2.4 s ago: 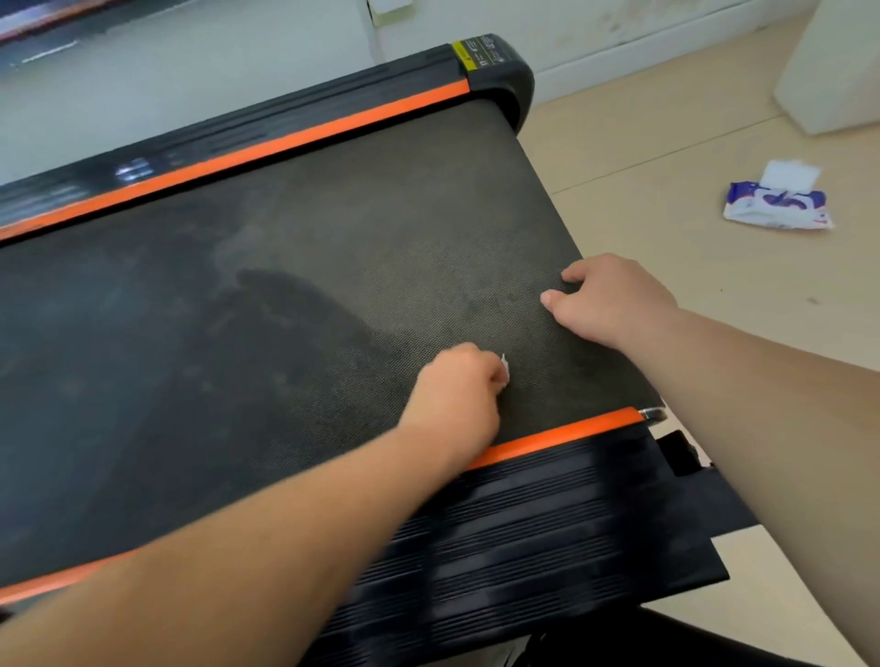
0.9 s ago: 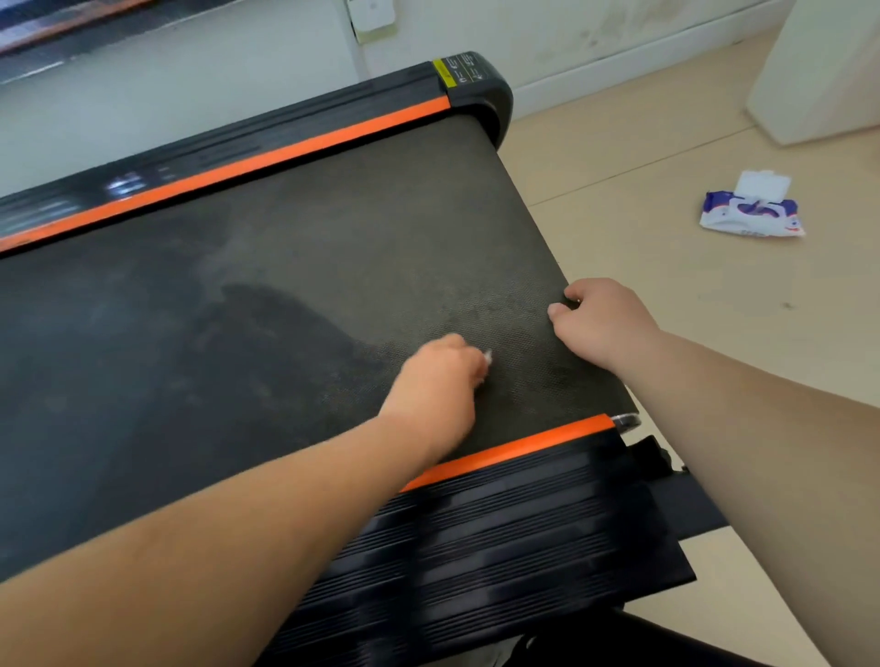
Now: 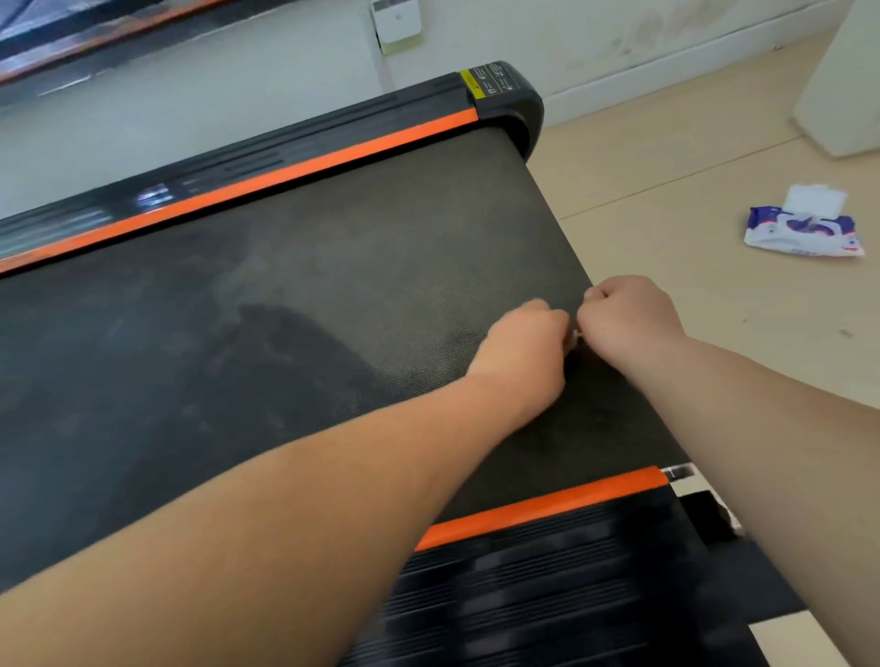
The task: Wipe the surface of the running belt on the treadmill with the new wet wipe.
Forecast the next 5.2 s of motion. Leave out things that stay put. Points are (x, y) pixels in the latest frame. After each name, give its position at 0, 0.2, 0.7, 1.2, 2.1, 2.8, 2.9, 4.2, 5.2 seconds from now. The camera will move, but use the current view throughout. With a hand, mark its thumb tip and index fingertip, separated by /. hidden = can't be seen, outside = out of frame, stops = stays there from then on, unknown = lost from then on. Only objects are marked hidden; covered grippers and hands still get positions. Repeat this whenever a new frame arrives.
small crumpled white wet wipe: (573, 334) (461, 311) (417, 353) (396, 327) (236, 289) (269, 250) (292, 261) (280, 256) (244, 281)
left hand: (529, 340)/(533, 338) (461, 330)/(464, 338) (400, 356)/(412, 360) (360, 323)/(367, 326) (224, 294)/(234, 302) (257, 258)/(268, 262) (282, 271)/(289, 277) (274, 288)/(272, 291) (370, 336)/(278, 339)
right hand: (591, 300)/(588, 323) (567, 300)/(568, 314) (431, 290)/(430, 285) (411, 278)/(403, 251) (368, 282)/(358, 271) (328, 254)/(334, 232) (331, 258)/(324, 222) (339, 253)/(328, 226) (232, 273)/(250, 282)

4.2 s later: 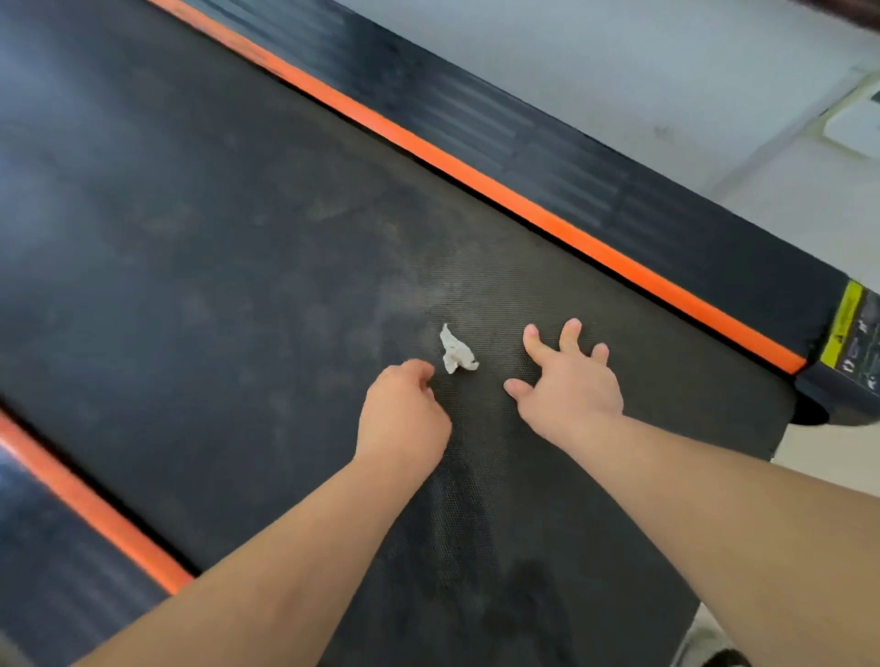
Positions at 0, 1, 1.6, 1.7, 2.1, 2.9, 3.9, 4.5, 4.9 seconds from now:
small crumpled white wet wipe: (458, 352) (408, 347) (369, 392) (386, 331) (371, 370) (448, 363) (487, 484) (517, 584) (520, 561)
left hand: (426, 394)/(424, 375) (463, 505)/(392, 417) (465, 499)/(396, 408) (467, 499)/(398, 408) (455, 501)/(387, 411) (462, 502)/(386, 412) (481, 601)/(436, 555) (486, 621)/(462, 587) (503, 583)/(473, 547)
right hand: (510, 380)/(529, 325) (404, 343)/(413, 348) (385, 379)/(375, 382) (402, 328)/(393, 325) (386, 365)/(377, 359) (467, 366)/(454, 356) (503, 485)/(493, 468) (544, 595)/(531, 589) (543, 571)/(538, 565)

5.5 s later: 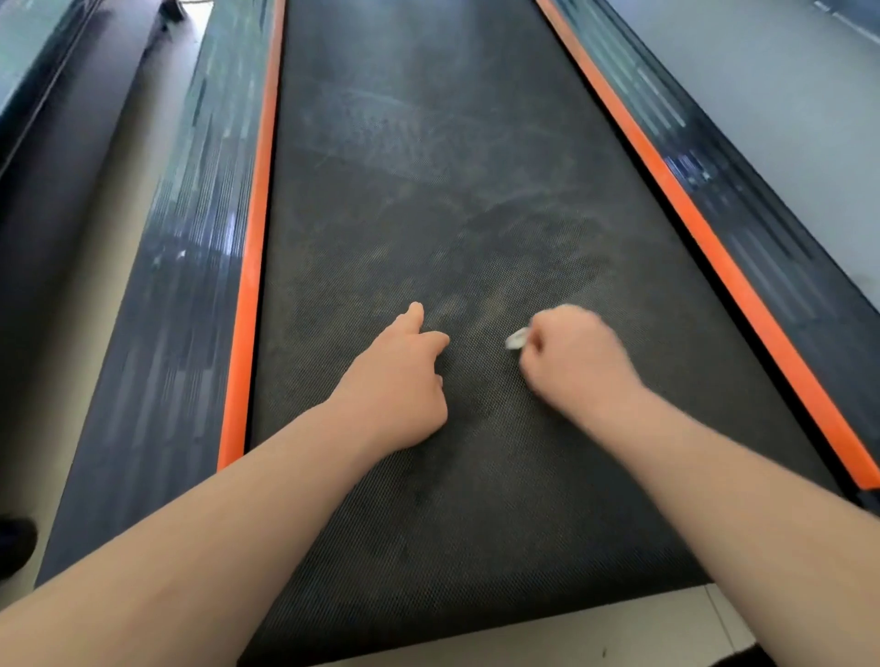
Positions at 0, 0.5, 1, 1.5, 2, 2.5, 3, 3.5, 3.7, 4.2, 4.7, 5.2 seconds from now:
small crumpled white wet wipe: (518, 340) (595, 330) (606, 294) (605, 252) (610, 265) (597, 230) (613, 280) (639, 272) (650, 269) (587, 309) (552, 325) (511, 347)
left hand: (437, 368)/(443, 333) (448, 372)/(448, 338) (511, 377)/(475, 295) (512, 376)/(466, 281) (540, 331)/(498, 250) (542, 327)/(504, 247) (543, 328)/(502, 250) (534, 340)/(502, 253) (514, 355)/(502, 253) (495, 321)/(494, 259) (513, 316)/(507, 256) (445, 384)/(447, 343)
right hand: (531, 345)/(536, 354) (594, 350)/(605, 342) (622, 307)/(628, 299) (607, 270)/(615, 262) (627, 276)/(630, 269) (626, 234)/(623, 228) (635, 296)/(629, 276) (558, 344)/(549, 318) (670, 299)/(672, 283) (598, 335)/(606, 315) (587, 344)/(587, 323) (531, 373)/(531, 345)

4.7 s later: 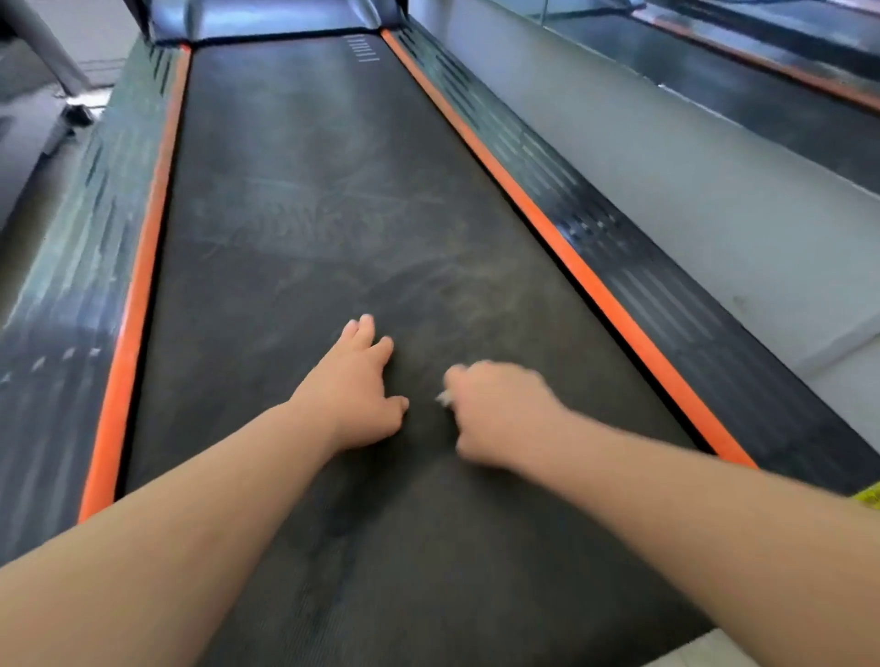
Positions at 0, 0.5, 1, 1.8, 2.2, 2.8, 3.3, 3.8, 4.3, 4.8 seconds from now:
small crumpled white wet wipe: (445, 397) (403, 430) (362, 596) (491, 521) (517, 419) (580, 395) (568, 344) (625, 387) (729, 542) (675, 524)
left hand: (403, 395)/(392, 332) (325, 490)/(330, 439) (344, 460)/(377, 410) (486, 529)/(501, 506) (513, 413)/(502, 420) (575, 376)/(567, 383) (568, 346)/(559, 346) (625, 395)/(619, 389) (707, 536)/(705, 525) (651, 481)/(649, 491)
right hand: (481, 413)/(480, 390) (425, 456)/(423, 425) (403, 595)/(382, 549) (518, 512)/(512, 507) (718, 490)/(730, 480) (731, 466)/(731, 454) (741, 462)/(736, 457) (739, 458)/(733, 447) (765, 462)/(737, 441) (768, 472)/(732, 443)

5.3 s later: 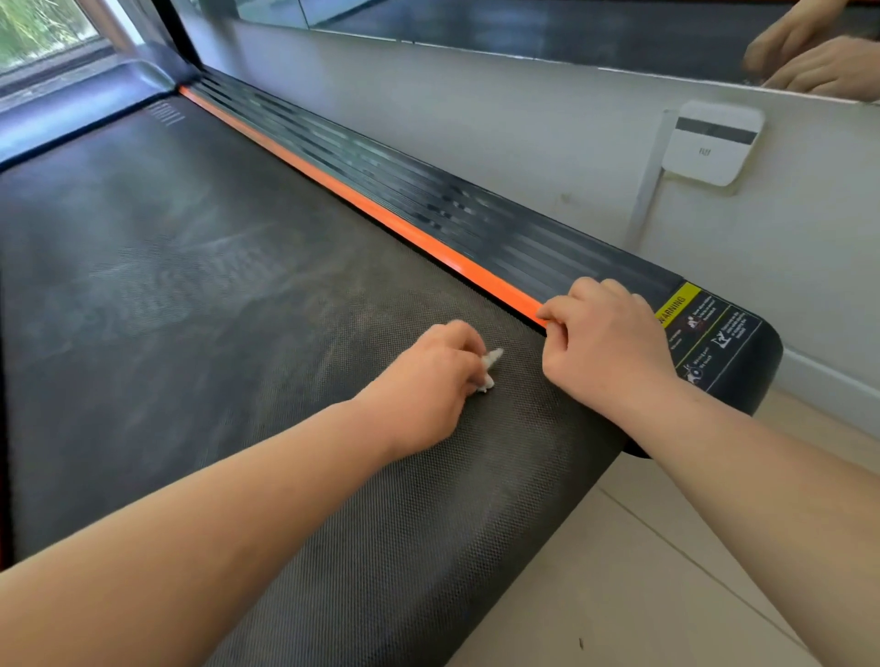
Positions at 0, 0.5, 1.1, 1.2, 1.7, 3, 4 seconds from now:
small crumpled white wet wipe: (487, 370) (480, 382) (397, 304) (380, 298) (399, 302) (497, 413) (523, 370)
left hand: (472, 382)/(490, 384) (470, 374)/(482, 367) (376, 294)/(379, 296) (373, 300)/(380, 302) (389, 307)/(390, 303) (478, 412)/(501, 404) (522, 354)/(522, 356)
right hand: (553, 321)/(543, 313) (519, 304)/(509, 301) (497, 301)/(491, 306) (496, 303)/(487, 303) (575, 321)/(579, 312) (592, 330)/(593, 320) (590, 336)/(592, 322)

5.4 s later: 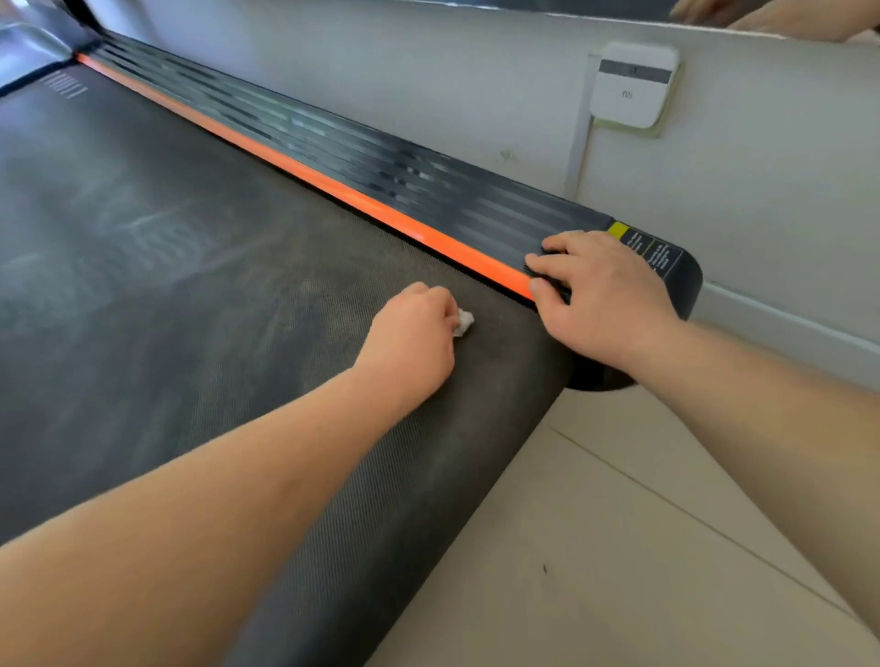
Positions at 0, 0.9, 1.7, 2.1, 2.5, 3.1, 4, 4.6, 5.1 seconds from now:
small crumpled white wet wipe: (462, 323) (492, 382) (557, 404) (491, 450) (407, 509) (236, 629) (287, 503) (216, 592) (212, 600)
left hand: (447, 313)/(449, 318) (483, 362)/(487, 359) (531, 404)/(529, 403) (514, 459)/(522, 447) (416, 587)/(399, 606) (223, 634)/(230, 637) (155, 635)/(155, 598) outside/(57, 665) outside/(87, 652)
right hand: (535, 283)/(531, 265) (599, 388)/(594, 301) (658, 436)/(640, 391) (613, 434)/(585, 413) (457, 434)/(432, 420) (244, 585)/(230, 585) (301, 500)/(305, 490) (243, 581)/(223, 578) (258, 566)/(228, 562)

